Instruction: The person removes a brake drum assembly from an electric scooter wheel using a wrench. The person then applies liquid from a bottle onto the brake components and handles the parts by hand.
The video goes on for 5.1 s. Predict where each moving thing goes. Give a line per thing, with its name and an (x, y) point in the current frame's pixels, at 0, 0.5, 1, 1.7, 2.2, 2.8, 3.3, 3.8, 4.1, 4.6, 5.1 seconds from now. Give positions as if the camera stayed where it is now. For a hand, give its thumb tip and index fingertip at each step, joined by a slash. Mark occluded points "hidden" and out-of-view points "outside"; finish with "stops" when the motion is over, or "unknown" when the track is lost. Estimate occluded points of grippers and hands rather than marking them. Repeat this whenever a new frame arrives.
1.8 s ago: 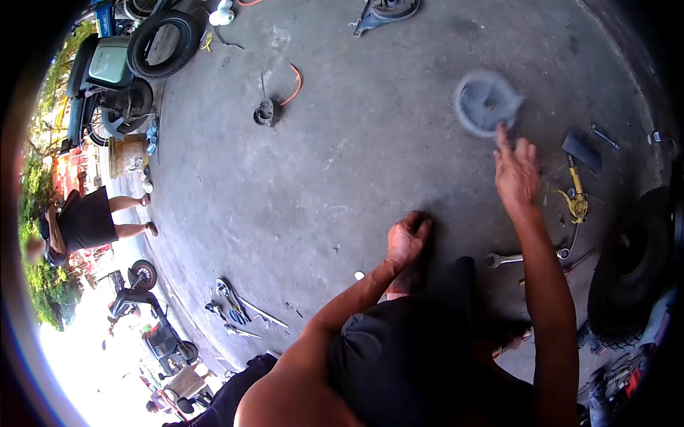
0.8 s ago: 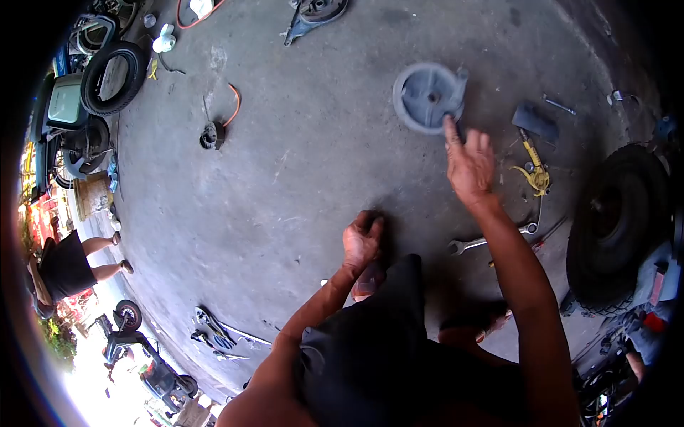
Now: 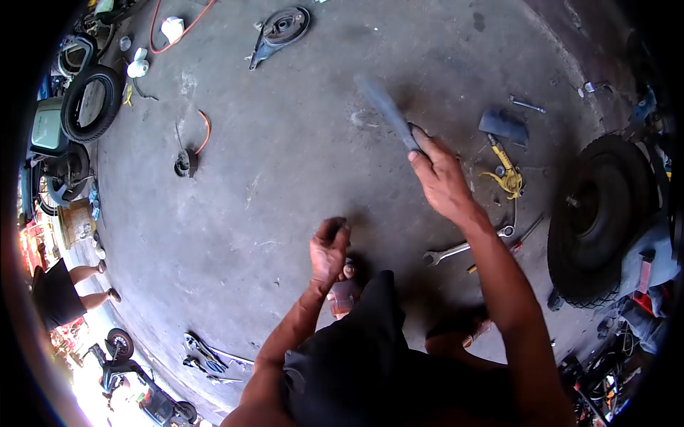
grey round brake backing plate with arm: (387, 109) (375, 153) (399, 145) (406, 150) (574, 110) hidden hidden hidden hidden hidden hidden
thin dark ring strip: hidden hidden (345, 188) (227, 169) (227, 169) (227, 169) hidden hidden hidden hidden hidden
left hand: (347, 227)/(347, 222) (348, 183)/(343, 157) (307, 201)/(315, 196) (383, 199)/(370, 176) outside unknown
right hand: (414, 155)/(411, 130) (426, 197)/(406, 192) (441, 188)/(422, 181) (442, 199)/(426, 192) outside unknown

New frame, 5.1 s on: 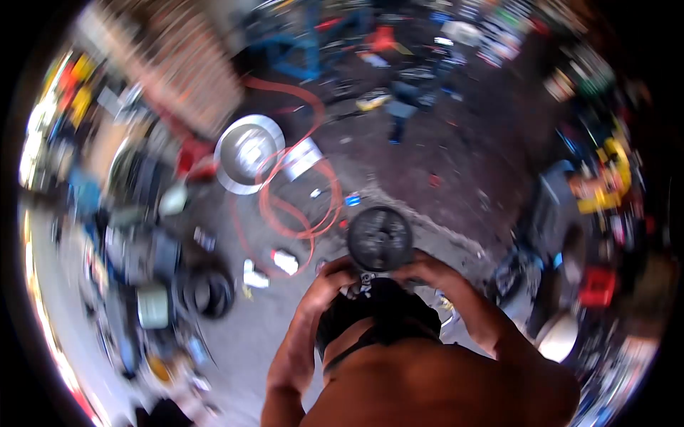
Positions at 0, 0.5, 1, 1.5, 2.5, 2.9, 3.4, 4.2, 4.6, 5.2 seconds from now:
grey round brake backing plate with arm: (379, 239) (446, 307) (475, 385) (493, 421) outside outside outside (496, 419) (498, 419) outside
small dark metal brake cam: hidden hidden hidden hidden outside outside (512, 424) (510, 413) (508, 416) hidden
left hand: (355, 276)/(362, 273) (429, 329)/(429, 328) (466, 396)/(460, 394) (496, 424)/(492, 421) outside (544, 408)/(543, 405) (541, 414)/(540, 411) (504, 416)/(512, 409) (512, 418)/(512, 416) (499, 413)/(504, 409)
right hand: (397, 276)/(394, 274) (435, 342)/(429, 336) (461, 411)/(455, 406) outside/(488, 424) outside outside outside (503, 418)/(501, 416) (505, 419)/(505, 416) outside

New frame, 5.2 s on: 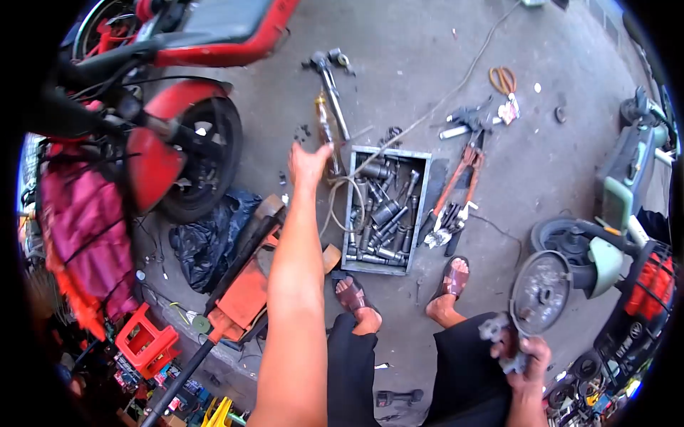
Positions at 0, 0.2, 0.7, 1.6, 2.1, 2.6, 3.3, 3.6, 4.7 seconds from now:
grey round brake backing plate with arm: (542, 292) (554, 295) (524, 303) (568, 388) (521, 185) (501, 172) stops
clear plastic bottle of brown oil: (328, 139) (335, 124) (286, 157) outside (276, 269) (288, 159) (275, 212) (302, 179) (331, 203)
bottle cap with metal nozzle: (344, 61) (344, 61) (344, 61) (344, 61) (344, 61) (344, 61) (356, 76) (321, 110) (328, 159)
small dark metal brake cam: hidden hidden hidden hidden hidden hidden hidden (331, 105) (341, 153)
left hand: (329, 148)/(294, 142) (350, 141)/(325, 138) (323, 175)/(263, 154) outside (308, 284)/(262, 255) (311, 163)/(288, 149) (294, 211)/(271, 193) (313, 194)/(283, 168) (334, 244)/(318, 196)
right hand: (527, 340)/(510, 318) (536, 342)/(523, 323) (509, 359)/(491, 343) outside (521, 220)/(516, 218) (466, 137)/(471, 134) (356, 71)/(359, 67) (330, 104)/(318, 105) (344, 165)/(326, 145)

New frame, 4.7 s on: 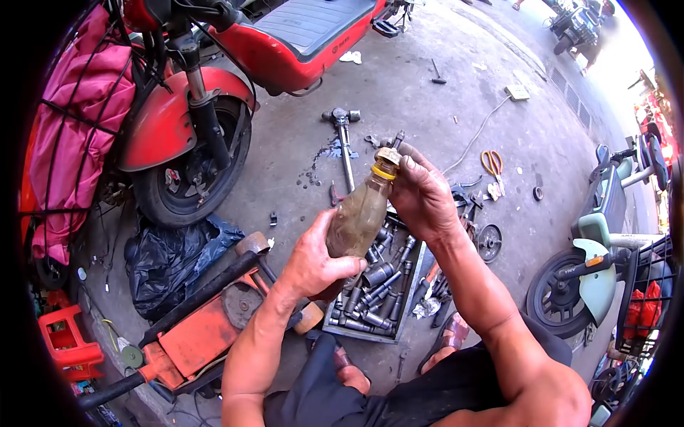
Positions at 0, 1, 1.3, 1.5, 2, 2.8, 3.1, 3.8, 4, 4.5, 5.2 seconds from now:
clear plastic bottle of brown oil: (355, 226) (367, 243) (368, 249) (367, 257) (393, 236) (408, 231) (391, 233) (390, 216) (406, 226) (396, 213) (387, 221)
bottle cap with metal nozzle: (388, 158) (414, 179) (422, 185) (420, 192) (511, 142) (505, 158) (526, 136) (539, 125) (547, 136) (566, 125) (550, 125)
left hand: (363, 263)/(348, 211) (379, 275)/(354, 237) (383, 276)/(357, 241) (382, 276)/(356, 243) (345, 297)/(373, 251) (378, 284)/(350, 248) (328, 246)/(375, 246) (298, 231)/(357, 226) (318, 289)/(332, 238) (314, 240)/(372, 241) (302, 277)/(355, 243)
right hand: (411, 158)/(389, 145) (391, 193)/(399, 198) (395, 183)/(373, 186) (397, 187)/(384, 199) (476, 129)/(469, 150) (482, 141)/(474, 157) (500, 121)/(495, 145) (519, 104)/(502, 126) (522, 115)/(511, 135) (542, 103)/(526, 125) (524, 106)/(508, 130)

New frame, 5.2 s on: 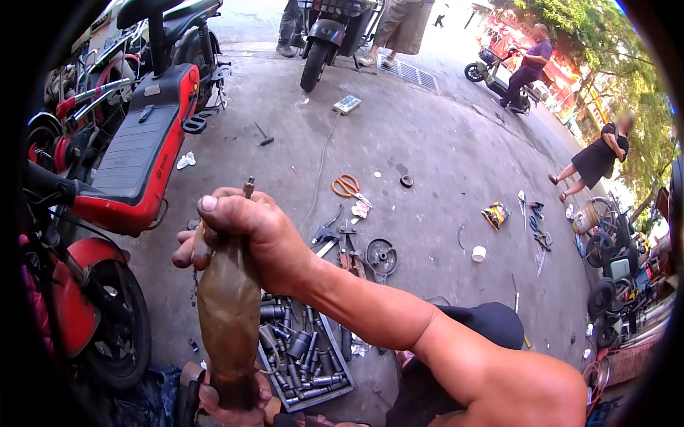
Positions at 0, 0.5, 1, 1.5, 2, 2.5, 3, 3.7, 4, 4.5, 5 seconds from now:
clear plastic bottle of brown oil: (230, 320) (222, 317) (216, 315) (234, 321) (228, 327) (225, 323) (225, 329) (225, 329) (224, 326) (231, 324) (241, 322)
bottle cap with metal nozzle: (249, 189) (255, 187) (243, 188) (235, 202) (257, 211) (249, 212) (230, 216) (230, 233) (252, 215) (253, 223) (250, 225)
left hand: (194, 390)/(222, 348) (188, 376)/(182, 345) (236, 392)/(179, 365) (199, 373)/(243, 347) (189, 392)/(184, 355) (216, 386)/(191, 361) (199, 381)/(200, 352) (188, 368)/(210, 345) (224, 390)/(189, 369) (194, 372)/(203, 350) (202, 359)/(220, 341)
right hand: (211, 199)/(213, 228) (215, 188)/(214, 214) (203, 191)/(202, 218) (201, 210)/(202, 237) (225, 211)/(220, 235) (215, 218)/(202, 232) (197, 229)/(185, 252) (206, 264)/(176, 285) (224, 213)/(209, 239) (220, 231)/(206, 259) (227, 241)/(205, 255)

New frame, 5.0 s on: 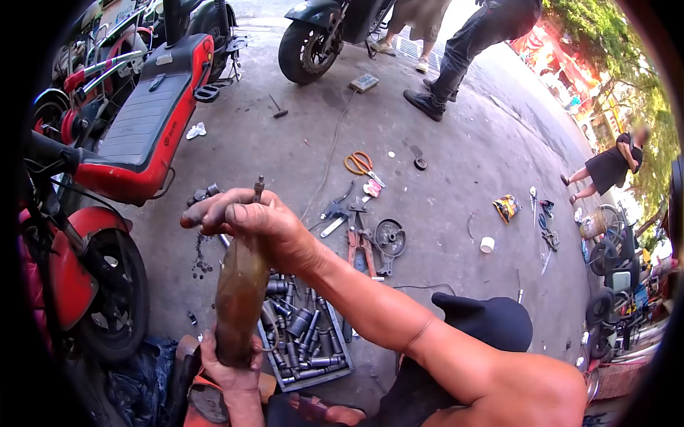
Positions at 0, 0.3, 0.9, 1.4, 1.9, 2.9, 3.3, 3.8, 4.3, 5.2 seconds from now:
grey round brake backing plate with arm: (389, 237) (389, 237) (389, 237) (389, 237) (389, 237) (632, 98) hidden hidden hidden hidden
clear plastic bottle of brown oil: (240, 296) (226, 296) (238, 297) (243, 293) (207, 324) hidden hidden hidden hidden hidden
bottle cap with metal nozzle: (259, 189) (256, 187) (257, 197) (247, 186) (142, 290) hidden hidden hidden hidden hidden
small dark metal brake cam: hidden hidden hidden hidden (400, 236) (668, 212) hidden hidden hidden hidden
left hand: (198, 333)/(218, 315) (215, 360)/(188, 336) (205, 339)/(219, 317) (261, 347)/(236, 312) (227, 335)/(202, 307) unknown
right hand: (231, 204)/(207, 220) (225, 189)/(212, 209) (230, 214)/(215, 232) (213, 199)/(221, 220) (390, 240)/(398, 241) (659, 176)/(651, 187) unknown

